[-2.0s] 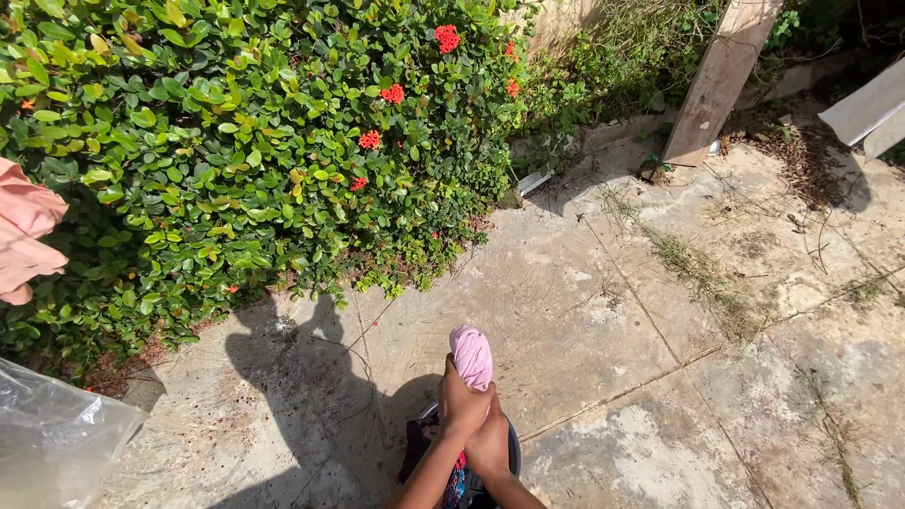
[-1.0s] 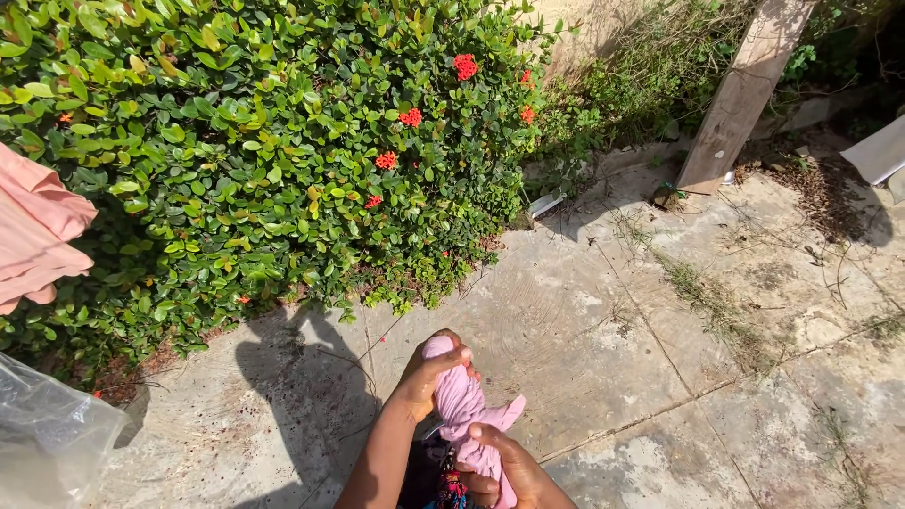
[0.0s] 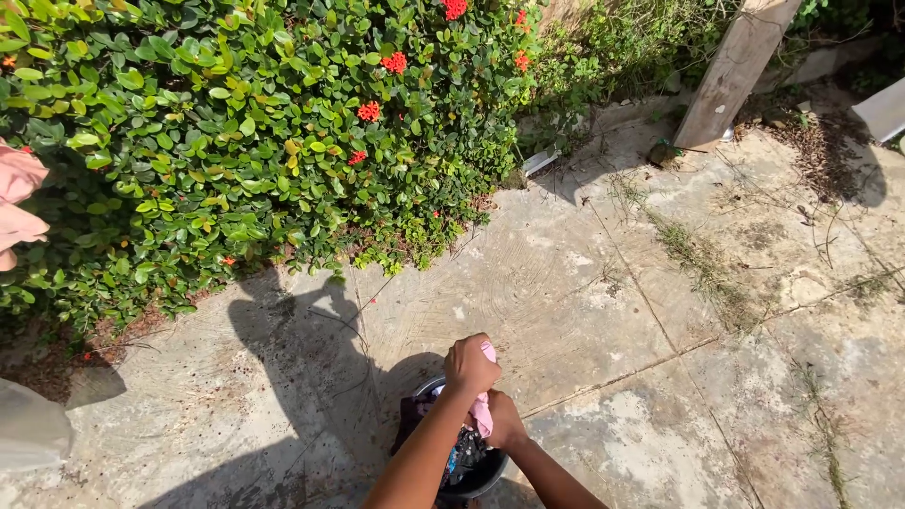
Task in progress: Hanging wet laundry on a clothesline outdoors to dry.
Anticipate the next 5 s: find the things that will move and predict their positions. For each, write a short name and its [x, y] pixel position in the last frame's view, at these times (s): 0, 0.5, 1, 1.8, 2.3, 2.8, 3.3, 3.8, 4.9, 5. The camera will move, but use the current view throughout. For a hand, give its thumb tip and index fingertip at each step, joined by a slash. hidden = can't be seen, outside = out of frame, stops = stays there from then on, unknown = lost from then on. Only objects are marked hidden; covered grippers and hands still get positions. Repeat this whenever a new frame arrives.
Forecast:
pink T-shirt: [482, 399] [417, 371] [365, 411] [336, 327] [342, 361] [389, 351] [366, 359] [395, 361] [361, 280] [341, 260]
left hand: [487, 361]/[486, 349] [400, 377]/[386, 358] [306, 433]/[323, 440] [302, 213]/[325, 203] [293, 289]/[290, 261] [315, 400]/[300, 380] [267, 340]/[266, 328] [280, 388]/[248, 382] [192, 280]/[242, 281] [153, 270]/[178, 253]
right hand: [464, 414]/[470, 408] [432, 386]/[424, 404] [422, 406]/[416, 404] [405, 286]/[413, 256] [390, 335]/[392, 317] [469, 313]/[463, 297] [470, 282]/[475, 276] [489, 314]/[483, 293] [471, 206]/[451, 186] [420, 250]/[432, 176]

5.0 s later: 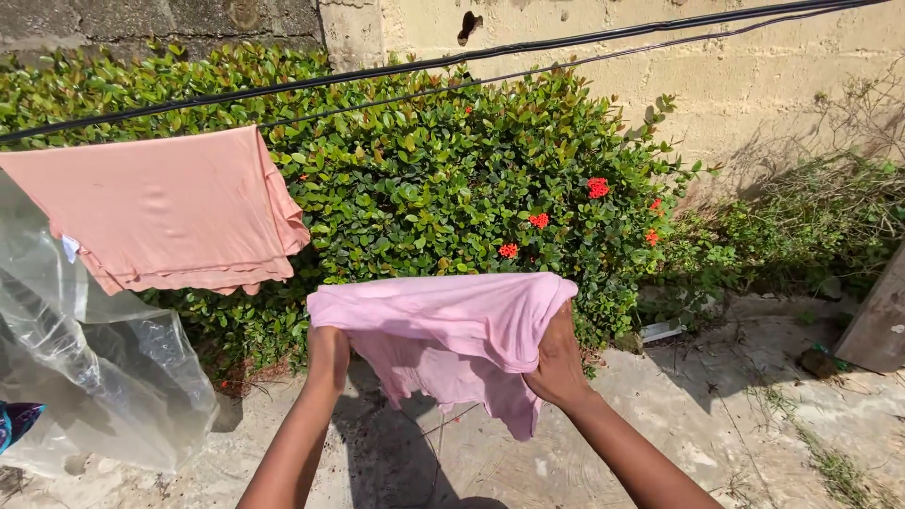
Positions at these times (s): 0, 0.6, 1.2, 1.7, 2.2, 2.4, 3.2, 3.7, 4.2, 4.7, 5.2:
pink T-shirt: [450, 336] [444, 264] [429, 131] [411, 260] [418, 232] [414, 230] [454, 236] [436, 245] [425, 253] stops
left hand: [333, 307]/[348, 302] [341, 216]/[321, 194] [320, 76]/[309, 56] [368, 178]/[345, 191] [298, 154]/[289, 149] [299, 161]/[289, 164] [306, 176]/[300, 177] [313, 180]/[308, 190] [273, 158]/[276, 175] [288, 173]/[283, 171] [295, 181]/[295, 189]
right hand: [509, 344]/[532, 293] [475, 197]/[529, 144] [462, 79]/[493, 13] [461, 177]/[491, 187] [504, 151]/[512, 159] [497, 146]/[516, 152] [556, 106]/[565, 112] [552, 149]/[560, 162] [564, 148]/[565, 161] [552, 151]/[561, 161] [529, 153]/[543, 151]

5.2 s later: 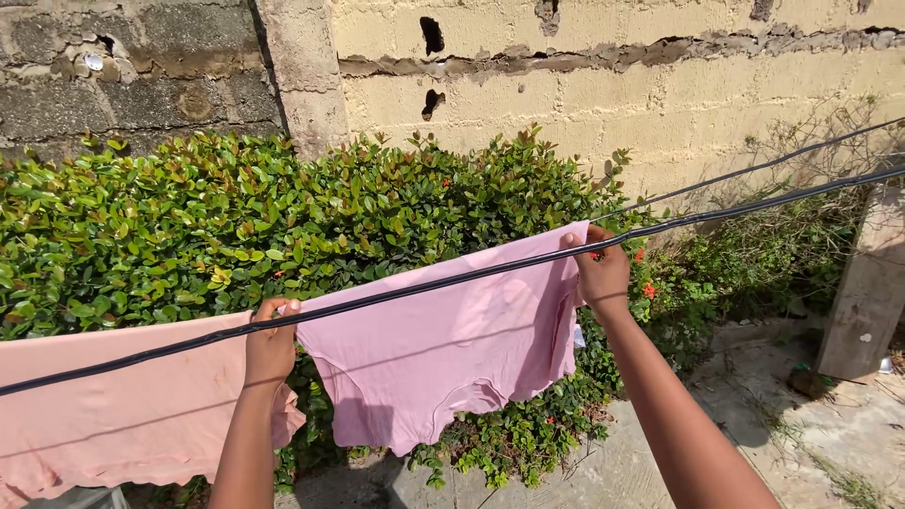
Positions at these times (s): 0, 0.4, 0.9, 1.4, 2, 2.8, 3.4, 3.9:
pink T-shirt: [445, 339] [458, 325] [458, 316] [460, 279] stops
left hand: [296, 303]/[295, 309] [307, 295]/[301, 291] [362, 395]/[313, 365] outside outside outside outside outside
right hand: [569, 237]/[580, 232] [601, 236]/[599, 237] [570, 330]/[569, 332] outside outside outside outside outside

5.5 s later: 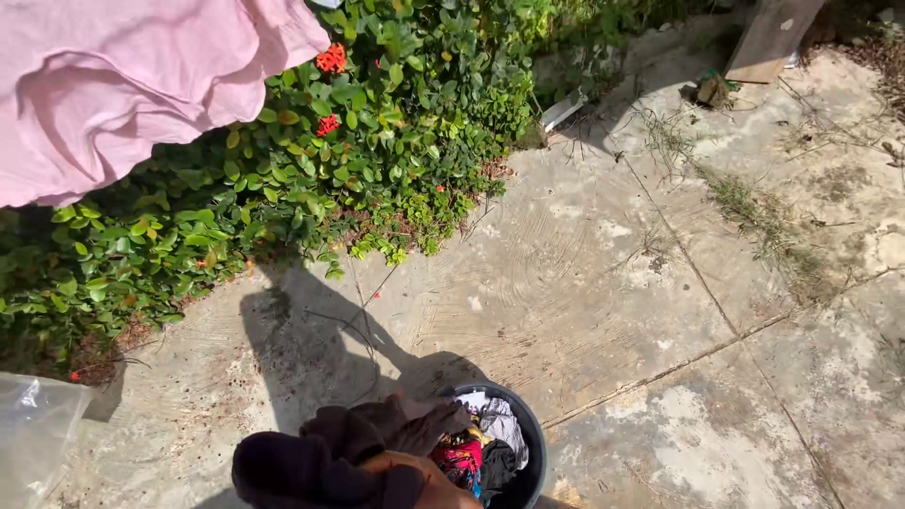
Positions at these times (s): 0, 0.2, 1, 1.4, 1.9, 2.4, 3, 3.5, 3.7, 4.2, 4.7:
dark purple garment: hidden [390, 453] [353, 425] [366, 491] outside outside [349, 487] [359, 475] [344, 469] [284, 444] outside
left hand: [374, 449]/[378, 429] [360, 431]/[364, 408] [329, 381]/[327, 360] outside/[299, 439] [304, 437]/[323, 401] outside/[271, 412] [287, 317]/[300, 316] [278, 326]/[280, 334] [280, 327]/[290, 339] [307, 506]/[282, 416] outside

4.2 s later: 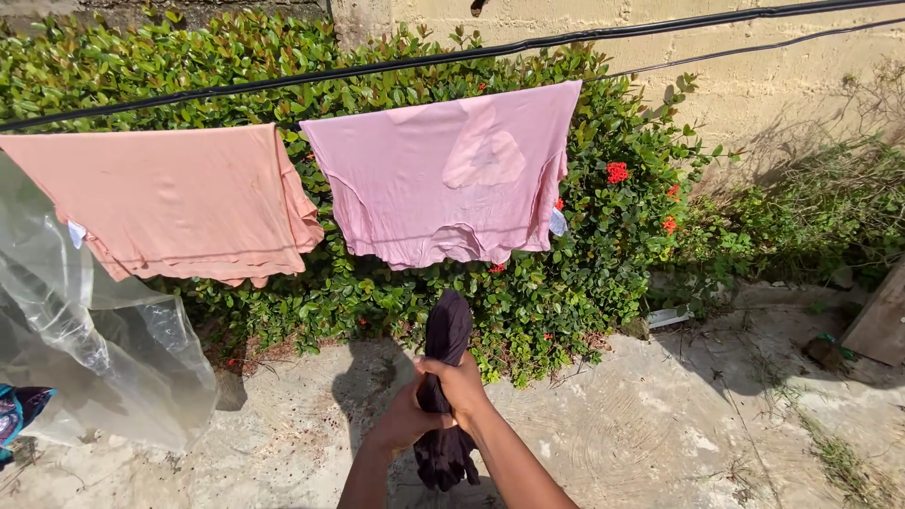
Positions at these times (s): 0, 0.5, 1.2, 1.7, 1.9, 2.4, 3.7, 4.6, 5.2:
dark purple garment: [443, 393] [437, 452] [384, 433] [373, 438] [381, 427] [385, 416] [370, 405] [359, 411] [371, 372]
left hand: [451, 423]/[443, 381] [428, 366]/[437, 373] [414, 374]/[407, 378] [396, 379]/[390, 370] [382, 434]/[379, 381] [392, 416]/[389, 408] [391, 366]/[396, 355] [335, 372]/[381, 356] [414, 374]/[412, 380]
right hand: [420, 363]/[421, 366] [472, 362]/[416, 380] [371, 425]/[377, 421] [363, 405]/[364, 407] [371, 382]/[374, 383] [368, 377]/[371, 379] [383, 418]/[369, 425] [382, 415]/[353, 413] [348, 418]/[360, 402]

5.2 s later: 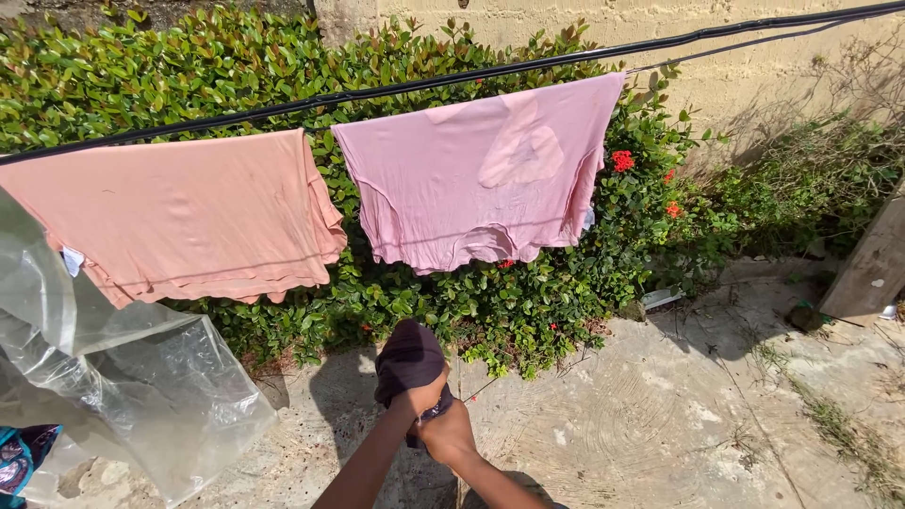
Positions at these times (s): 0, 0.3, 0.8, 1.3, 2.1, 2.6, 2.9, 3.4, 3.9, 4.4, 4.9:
dark purple garment: [413, 375] [390, 387] [390, 393] [410, 403] [418, 388] [406, 398] [407, 401] [426, 383] [508, 387] [726, 403] [783, 371]
left hand: [456, 372]/[451, 378] [455, 375]/[452, 384] [445, 380]/[443, 391] [432, 371]/[438, 376] [462, 400]/[455, 413] [451, 390]/[450, 404] [435, 378]/[440, 383] [457, 358]/[457, 358] [479, 393]/[486, 395] [561, 419]/[552, 437] [757, 456]/[697, 387]
right hand: [402, 426]/[408, 408] [408, 419]/[430, 401] [409, 420]/[437, 406] [415, 416]/[408, 426] [405, 447]/[405, 427] [410, 437]/[437, 410] [415, 438]/[420, 409] [460, 408]/[472, 387] [602, 351]/[580, 370] outside/[881, 339] outside

